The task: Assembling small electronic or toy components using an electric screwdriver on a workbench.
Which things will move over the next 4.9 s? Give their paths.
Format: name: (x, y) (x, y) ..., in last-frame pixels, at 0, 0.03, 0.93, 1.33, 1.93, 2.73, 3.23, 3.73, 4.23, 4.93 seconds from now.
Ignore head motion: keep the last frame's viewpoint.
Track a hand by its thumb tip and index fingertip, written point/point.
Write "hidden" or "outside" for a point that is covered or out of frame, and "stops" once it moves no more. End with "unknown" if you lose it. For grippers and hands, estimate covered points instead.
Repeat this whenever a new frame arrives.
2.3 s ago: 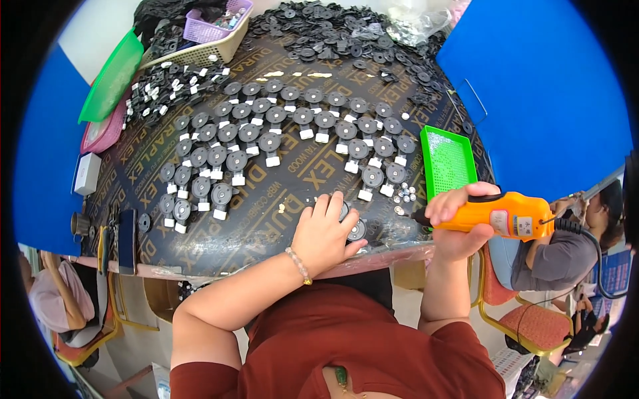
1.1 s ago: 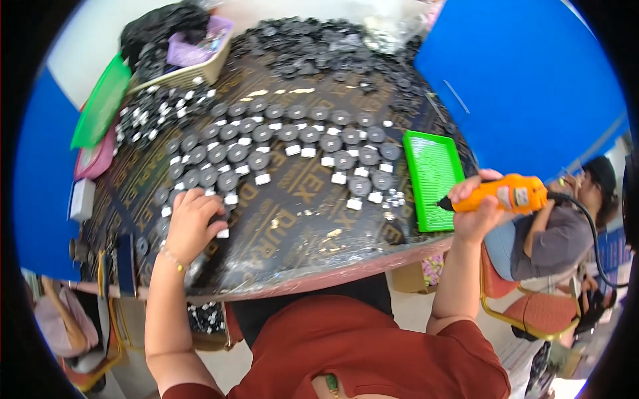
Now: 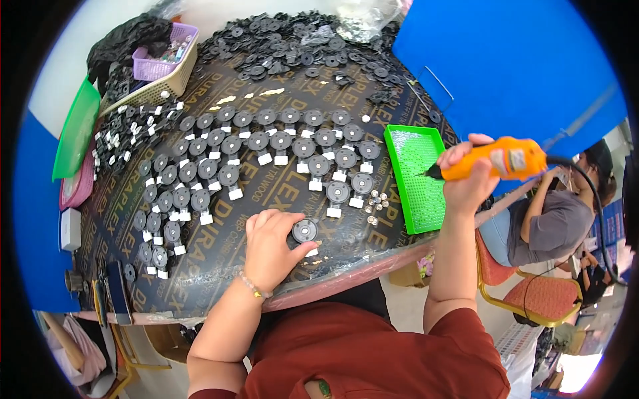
orange electric screwdriver: (494, 161) (495, 167) (363, 184) (468, 135) (469, 142) (368, 195) (357, 197) (384, 210) (378, 202) (371, 190)
right hand: (483, 157)/(473, 136) (481, 168)/(465, 141) (322, 222)/(318, 188) (446, 134)/(443, 124) (453, 134)/(452, 130) (346, 231)/(324, 183) (336, 232)/(319, 187) (390, 247)/(344, 190) (372, 238)/(332, 189) (360, 224)/(330, 179)

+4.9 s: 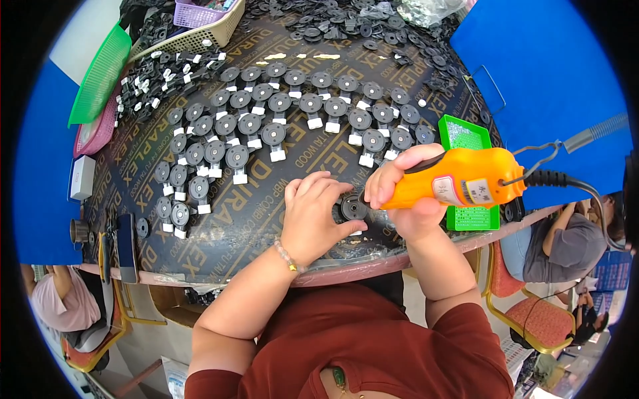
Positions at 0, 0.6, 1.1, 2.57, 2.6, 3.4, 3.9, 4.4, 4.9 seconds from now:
orange electric screwdriver: (451, 181) (438, 167) (520, 147) (455, 209) (450, 209) (537, 160) (518, 145) (519, 147) (536, 188)
black disc assembly with white tab: (353, 207) (353, 209) (356, 214) (357, 211) (357, 211) (369, 227) stops
black disc assembly with white tab: (273, 135) (273, 135) (273, 135) (273, 135) (273, 135) (271, 139) (343, 212) stops
left hand: (360, 224)/(349, 194) (359, 223)/(350, 196) (358, 228)/(351, 202) (359, 225)/(354, 199) (358, 225)/(354, 199) (272, 151)/(274, 138) (338, 226)/(343, 196) (339, 227)/(337, 198) (343, 224)/(346, 198)
right hand: (440, 214)/(405, 159) (407, 197)/(388, 153) (507, 137)/(505, 133) (423, 242)/(399, 191) (418, 240)/(396, 192) (527, 153)/(519, 138) (503, 138)/(499, 130) (506, 139)/(501, 132) (534, 208)/(510, 158)

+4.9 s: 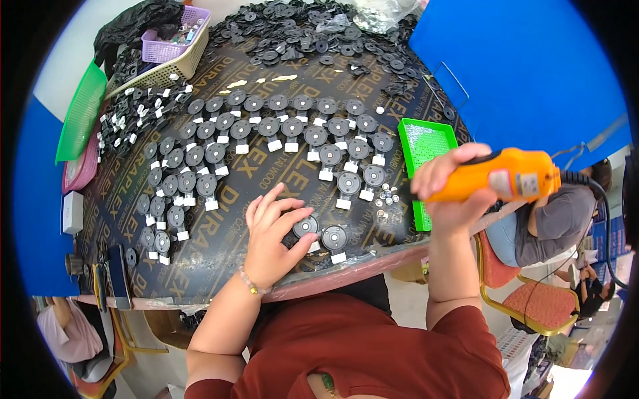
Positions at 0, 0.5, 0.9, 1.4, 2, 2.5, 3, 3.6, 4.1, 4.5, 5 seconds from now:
orange electric screwdriver: (494, 178) (411, 186) (395, 194) (369, 189) (480, 130) (480, 136) (496, 145) (375, 187) (367, 186) (478, 130) (476, 136)
left hand: (311, 238)/(309, 213) (308, 233)/(305, 226) (314, 238)/(305, 216) (315, 239)/(306, 213) (316, 238)/(306, 213) (313, 239)/(305, 212) (316, 238)/(306, 211) (317, 240)/(308, 213) (319, 238)/(309, 215) (317, 237)/(308, 212) (313, 238)/(306, 211)
right hand: (493, 198)/(462, 151) (405, 227)/(352, 173) (380, 234)/(340, 179) (323, 233)/(317, 189) (461, 125)/(461, 120) (463, 128)/(462, 125) (484, 139)/(476, 128) (338, 226)/(320, 180) (334, 220)/(316, 183) (458, 125)/(456, 119) (455, 131)/(454, 124)

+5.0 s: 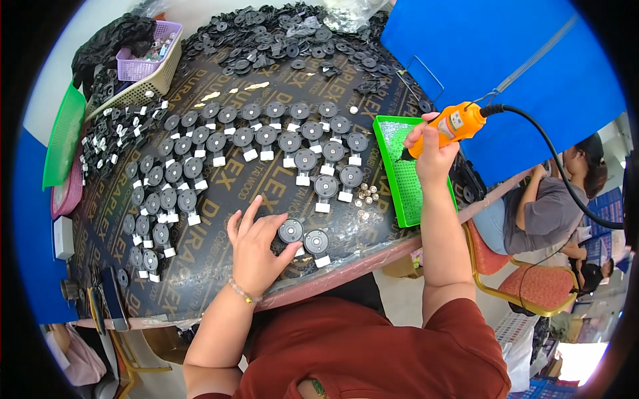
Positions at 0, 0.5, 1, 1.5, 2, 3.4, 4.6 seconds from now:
orange electric screwdriver: (449, 127) (455, 128) (367, 210) (342, 210) (318, 247) (448, 191) (472, 188)
black disc assembly with white tab: (316, 241) (316, 241) (316, 241) (316, 241) hidden (298, 256) hidden
black disc assembly with white tab: (291, 230) (291, 231) (293, 230) (292, 231) hidden (274, 245) hidden
black disc assembly with white tab: (187, 200) (187, 200) (187, 200) (187, 200) (187, 200) (187, 200) (205, 210)
left hand: (295, 245)/(284, 219) (296, 244)/(285, 219) (296, 244)/(287, 219) (295, 242)/(287, 218) (223, 151)/(220, 125) (308, 265)/(289, 250) (211, 221)/(206, 206)
right hand: (427, 124)/(426, 117) (440, 123)/(436, 115) (341, 255)/(315, 200) (309, 246)/(296, 206) (263, 282)/(258, 236) (401, 188)/(423, 156) (439, 177)/(457, 156)

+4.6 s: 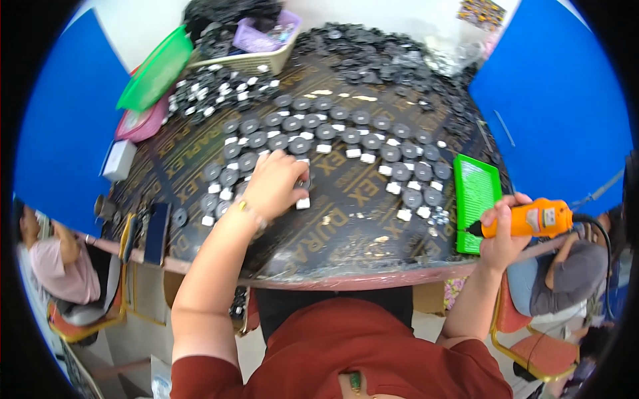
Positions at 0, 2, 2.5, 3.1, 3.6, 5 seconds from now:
orange electric screwdriver: (524, 220) (455, 190) (497, 178) (512, 166) (532, 178) (483, 183)
black disc assembly with white tab: (302, 184) (381, 226) (378, 228) stops
left hand: (302, 195)/(303, 181) (379, 242)/(378, 217) stops
right hand: (502, 206)/(518, 193) (418, 202)/(420, 178) (470, 181)/(464, 158) (494, 158)/(499, 158) (517, 171)/(514, 162) (458, 194)/(447, 168)

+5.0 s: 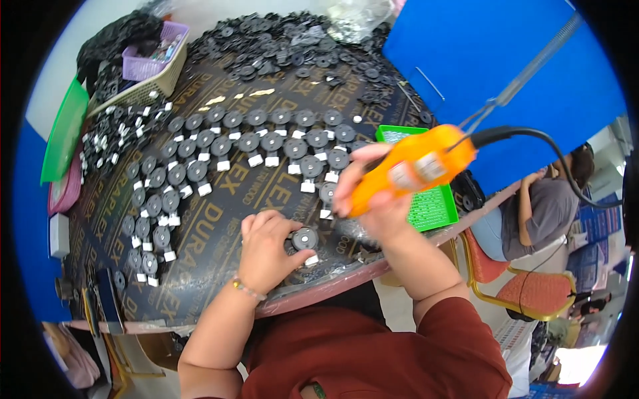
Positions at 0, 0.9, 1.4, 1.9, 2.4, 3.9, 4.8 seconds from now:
orange electric screwdriver: (411, 168) (463, 135) (472, 177) (382, 211) (419, 214) (454, 125) (390, 186)
black disc assembly with white tab: (305, 239) (306, 238) (306, 237) (309, 235) (284, 233) (247, 229) (247, 229)
black disc assembly with white tab: (171, 200) (171, 200) (171, 200) (171, 200) (171, 200) (307, 235) (311, 235)
right hand: (377, 193)/(360, 157) (441, 128)/(445, 125) (459, 182)/(450, 150) (343, 246)/(335, 202) (406, 247)/(377, 190) (430, 123)/(437, 117) (344, 218)/(341, 178)

